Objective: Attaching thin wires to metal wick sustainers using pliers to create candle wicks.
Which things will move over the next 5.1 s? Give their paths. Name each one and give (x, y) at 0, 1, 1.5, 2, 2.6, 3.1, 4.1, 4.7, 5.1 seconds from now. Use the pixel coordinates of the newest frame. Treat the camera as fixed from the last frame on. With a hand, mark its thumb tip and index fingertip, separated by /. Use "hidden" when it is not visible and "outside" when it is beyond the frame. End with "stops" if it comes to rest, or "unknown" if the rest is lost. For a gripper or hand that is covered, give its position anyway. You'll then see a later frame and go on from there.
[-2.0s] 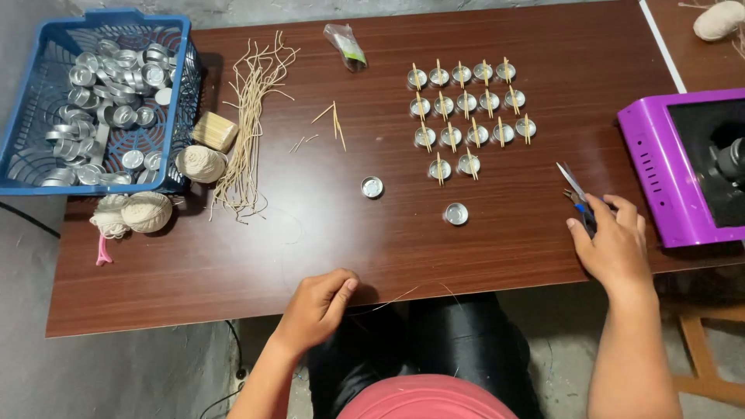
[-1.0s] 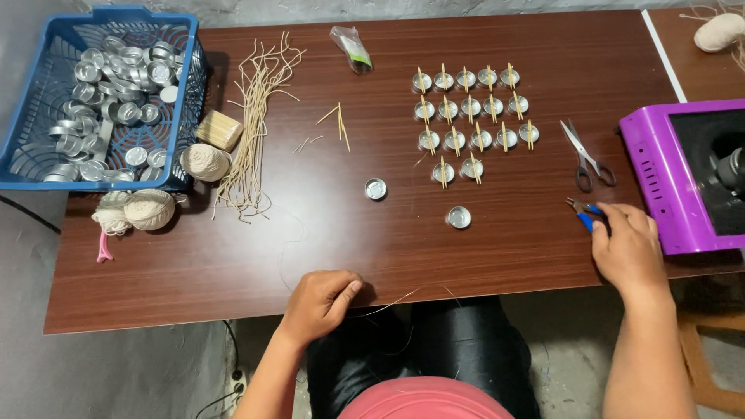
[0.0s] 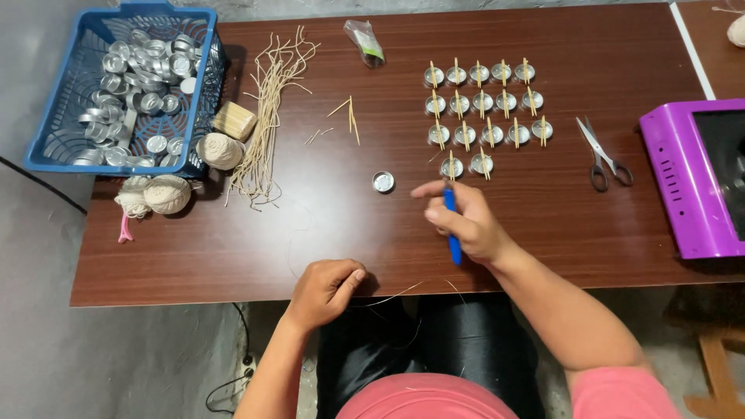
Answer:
blue-handled pliers: (452, 219) (398, 197) (412, 187) (424, 182) (389, 216) (375, 225) (378, 217) stops
long thin wire: (368, 303) (365, 228) (360, 225) (364, 223) (348, 220) stops
left hand: (362, 270)/(365, 279) (361, 231)/(364, 243) (355, 232)/(358, 241) (356, 223)/(364, 226) (339, 218)/(347, 223) stops
right hand: (429, 215)/(418, 195) (374, 203)/(373, 208) (390, 185)/(389, 196) (406, 172)/(402, 178) (389, 236)/(369, 217) (372, 246)/(361, 221) (377, 235)/(369, 227) stops

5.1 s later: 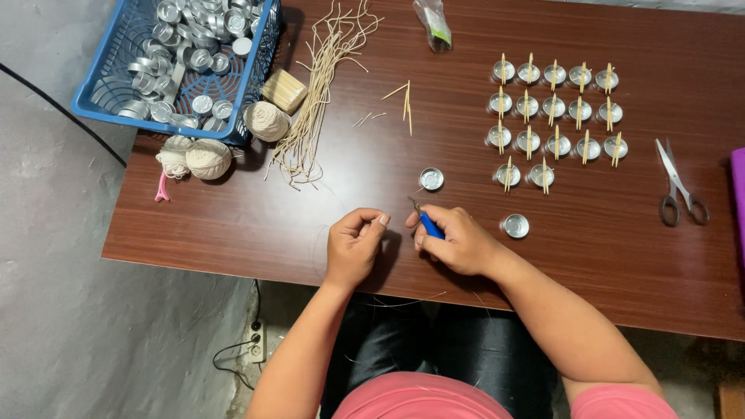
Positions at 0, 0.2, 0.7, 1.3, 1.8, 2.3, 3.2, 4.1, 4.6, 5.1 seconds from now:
blue-handled pliers: (428, 222) (428, 221) (430, 219) (441, 240) (447, 232) (442, 227) (430, 245) (426, 229) (425, 229) (422, 236)
long thin wire: (390, 216) (390, 215) (393, 215) (388, 211) (384, 208) (386, 210) (360, 204) (390, 218) (389, 218) (397, 223)
left hand: (384, 219)/(388, 220) (384, 220)/(388, 220) (386, 219)/(390, 221) (383, 216)/(386, 218) (381, 212)/(384, 216) (380, 213)/(385, 215) (355, 206)/(359, 208) (389, 220)/(389, 221) (385, 220)/(388, 222) (397, 220)/(400, 222)
right hand: (420, 240)/(411, 233) (421, 237)/(416, 243) (425, 239)/(418, 242) (434, 242)/(412, 250) (455, 227)/(414, 241) (437, 242)/(410, 226) (434, 262)/(414, 236) (416, 247)/(413, 232) (417, 247)/(413, 233) (414, 251)/(413, 240)

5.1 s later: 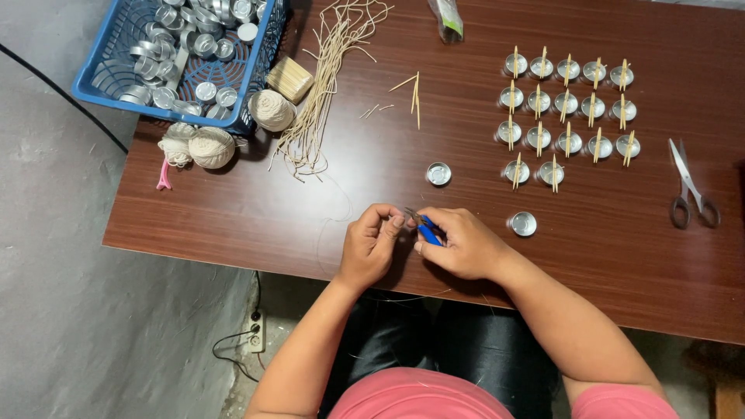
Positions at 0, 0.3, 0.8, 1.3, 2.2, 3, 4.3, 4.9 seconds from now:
blue-handled pliers: (427, 230) (426, 231) (428, 231) (429, 232) (429, 231) (439, 229) (460, 219) (456, 219)
long thin wire: (403, 216) (403, 216) (402, 216) (402, 215) (406, 216) (396, 210) (414, 216) (385, 212)
left hand: (403, 214)/(406, 216) (404, 213)/(408, 217) (404, 212)/(407, 216) (405, 211)/(408, 215) (403, 217)/(405, 220) (391, 213)/(394, 217) (411, 221)/(415, 213) (402, 213)/(398, 197)
right hand: (418, 246)/(418, 234) (418, 247)/(417, 236) (419, 247)/(415, 236) (418, 243)/(416, 239) (420, 240)/(425, 246) (433, 246)/(441, 256) (442, 228)/(428, 216) (443, 234)/(426, 216)

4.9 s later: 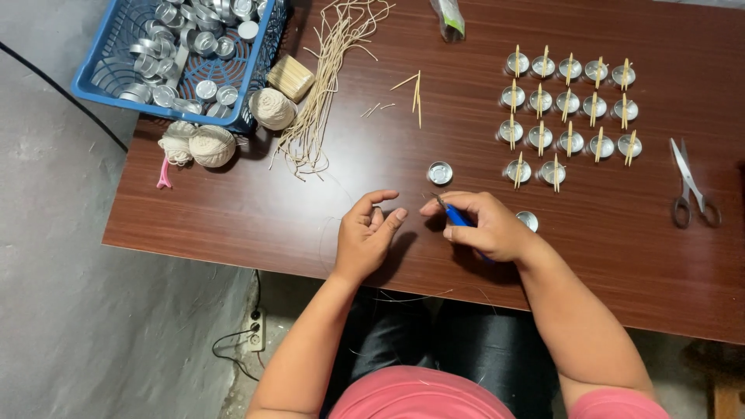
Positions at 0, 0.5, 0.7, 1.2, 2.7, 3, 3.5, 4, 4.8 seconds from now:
blue-handled pliers: (456, 218) (473, 200) (452, 228) (439, 233) (428, 232) stops
long thin wire: (385, 211) (387, 209) (396, 214) stops
left hand: (403, 211)/(398, 195) (392, 213)/(395, 204) (389, 214)/(401, 214) (395, 214)/(403, 218) (395, 214)/(408, 224) stops
right hand: (444, 232)/(427, 214) (455, 216)/(449, 195) (437, 250)/(421, 222) (424, 249)/(407, 215) (412, 246)/(410, 240) (413, 248)/(414, 244) (413, 249)/(415, 246) (413, 249)/(414, 243) (415, 249)/(412, 240)

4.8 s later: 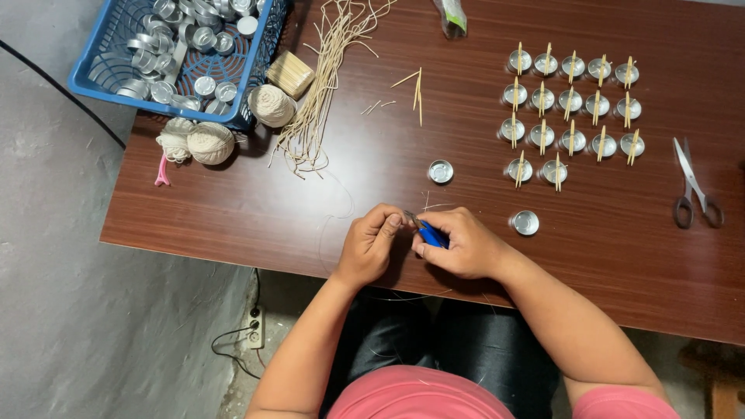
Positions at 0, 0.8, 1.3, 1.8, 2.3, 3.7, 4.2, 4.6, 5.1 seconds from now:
right hand: (416, 248)/(413, 239) (416, 248)/(412, 239) (416, 247)/(414, 238) (414, 244)/(413, 240) (417, 248)/(414, 241) (425, 236)/(427, 231) (423, 244)/(417, 246) (424, 228)/(432, 216) (426, 236)/(424, 226)

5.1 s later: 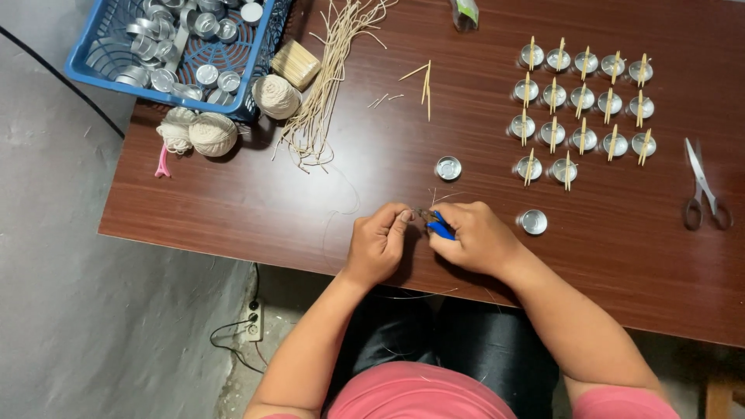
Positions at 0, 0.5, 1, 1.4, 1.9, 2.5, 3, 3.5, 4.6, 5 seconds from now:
blue-handled pliers: (439, 225) (439, 230) (459, 216) (453, 230) (464, 224) (451, 230) (472, 207) (460, 223) (469, 216) (440, 221)
long thin wire: (410, 213) (392, 207) (390, 208) (403, 215) (415, 214) (415, 215) (391, 210) (403, 222) (394, 206) (398, 211)
left hand: (404, 212)/(414, 222) (392, 210)/(401, 206) (398, 213)/(398, 196) (417, 222)/(416, 196) (414, 215)/(420, 209) (416, 215)/(422, 207) (411, 214)/(409, 198) (402, 220)/(416, 221) (390, 206)/(405, 210) (397, 212)/(411, 216)
right hand: (431, 233)/(429, 223) (431, 240)/(431, 235) (446, 227)/(439, 231) (442, 244)/(430, 248) (449, 237)/(434, 234) (438, 250)/(417, 233) (456, 222)/(448, 200) (441, 242)/(427, 211) (450, 229)/(434, 201) (425, 232)/(418, 209)

